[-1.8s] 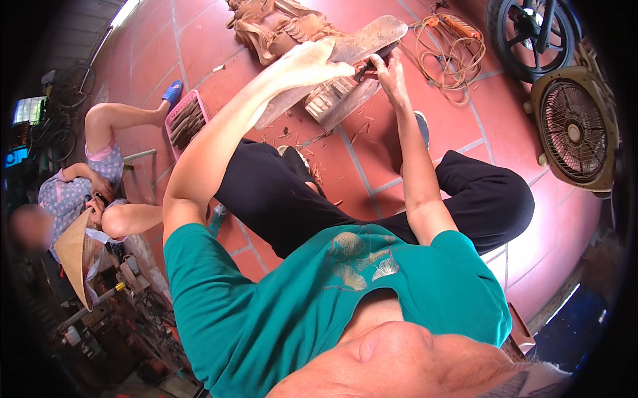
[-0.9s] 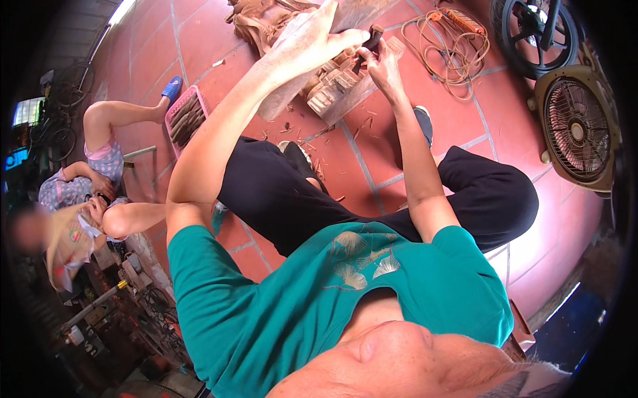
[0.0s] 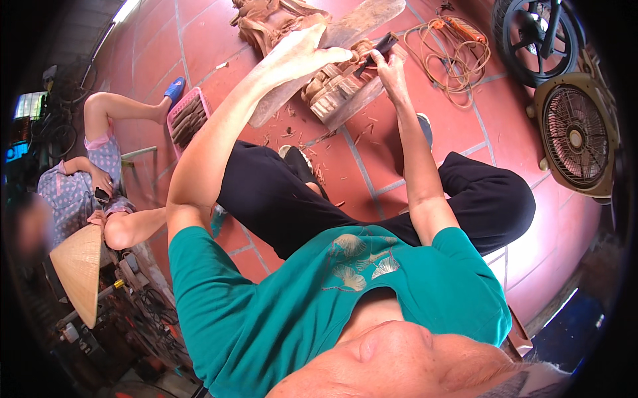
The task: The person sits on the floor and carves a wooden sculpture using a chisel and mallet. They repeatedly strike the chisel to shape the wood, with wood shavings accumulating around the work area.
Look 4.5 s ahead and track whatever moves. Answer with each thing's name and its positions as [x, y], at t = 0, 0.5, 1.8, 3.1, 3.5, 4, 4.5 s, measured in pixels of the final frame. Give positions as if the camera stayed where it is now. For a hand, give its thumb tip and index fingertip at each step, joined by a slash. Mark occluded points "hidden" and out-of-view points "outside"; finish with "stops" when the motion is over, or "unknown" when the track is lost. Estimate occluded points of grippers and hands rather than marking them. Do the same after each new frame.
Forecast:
long wooden mallet: [321, 58] [309, 57] [294, 71] [321, 94] [316, 96] [306, 104] [310, 104]
dark-handled chisel: [376, 54] [364, 53] [361, 51] [345, 67] [341, 65] [371, 52] [364, 56]
left hand: [350, 57]/[322, 37] [350, 48]/[322, 29] [324, 51]/[315, 50] [338, 105]/[314, 98] [333, 105]/[319, 103] [320, 106]/[311, 105] [325, 108]/[316, 108]
right hand: [373, 50]/[371, 48] [357, 52]/[363, 47] [353, 50]/[355, 41] [339, 66]/[346, 58] [338, 69]/[340, 50] [359, 55]/[364, 47] [354, 62]/[358, 54]

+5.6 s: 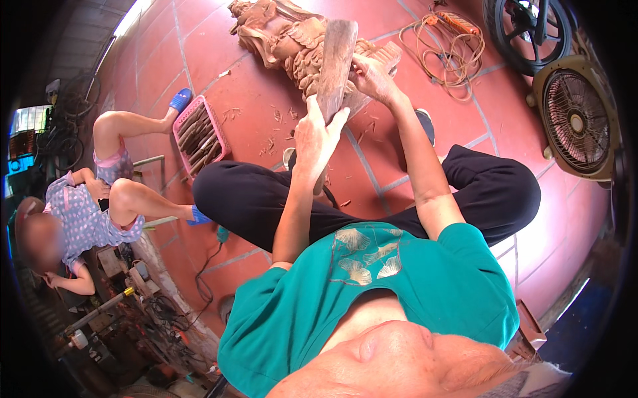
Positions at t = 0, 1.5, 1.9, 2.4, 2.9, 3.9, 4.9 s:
long wooden mallet: [328, 101] [330, 101] [326, 99] [302, 103] [299, 107] [301, 108] [317, 101]
dark-handled chisel: [354, 68] [358, 65] [352, 65] [364, 57] [349, 60] [377, 52] [375, 53]
left hand: [345, 109]/[319, 99] [347, 109]/[325, 101] [343, 105]/[317, 97] [316, 102]/[308, 103] [313, 105]/[306, 104] [314, 111]/[309, 112] [330, 108]/[323, 108]
right hand: [339, 73]/[345, 61] [346, 75]/[350, 62] [344, 77]/[349, 62] [355, 62]/[358, 49] [347, 71]/[344, 55] [373, 55]/[369, 47] [371, 57]/[369, 49]

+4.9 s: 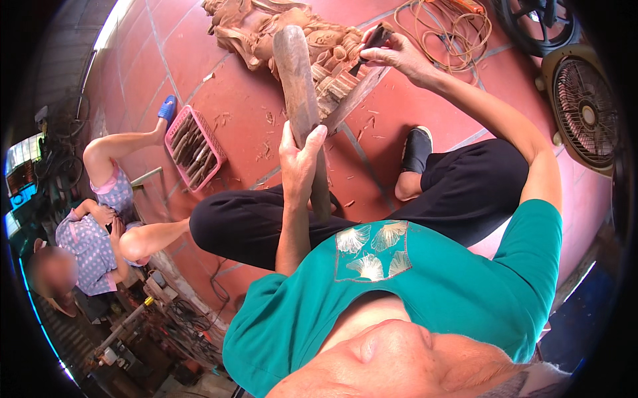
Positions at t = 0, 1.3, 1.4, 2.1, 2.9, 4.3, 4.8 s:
right hand: [364, 54]/[362, 43] [349, 56]/[353, 47] [350, 58]/[354, 49] [357, 60]/[360, 53] [347, 60]/[350, 47] [367, 47]/[362, 30] [367, 47]/[370, 37]

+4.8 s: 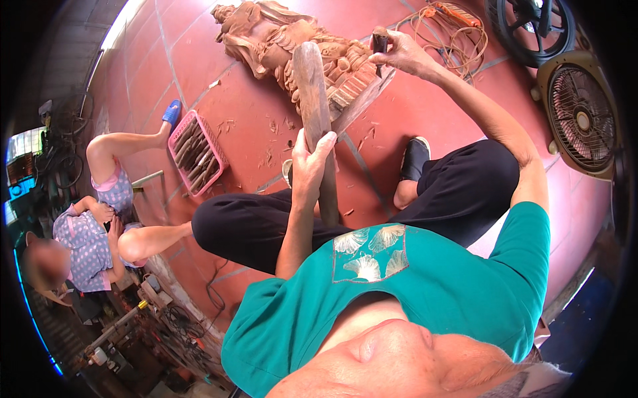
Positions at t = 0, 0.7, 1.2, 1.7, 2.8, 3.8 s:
long wooden mallet: [318, 129] [320, 131] [316, 129] [327, 126] [331, 127] [264, 126]
dark-handled chisel: [379, 50] [379, 50] [381, 48] [387, 43] [394, 43] [370, 25]
left hand: [332, 132]/[326, 133] [328, 125]/[325, 129] [327, 126]/[326, 121] [340, 122]/[330, 104] [341, 124]/[330, 105] [273, 123]/[264, 102]
right hand: [370, 58]/[373, 48] [367, 60]/[372, 51] [369, 55]/[375, 49] [381, 48]/[382, 44] [388, 50]/[386, 42] [361, 19]/[345, 10]

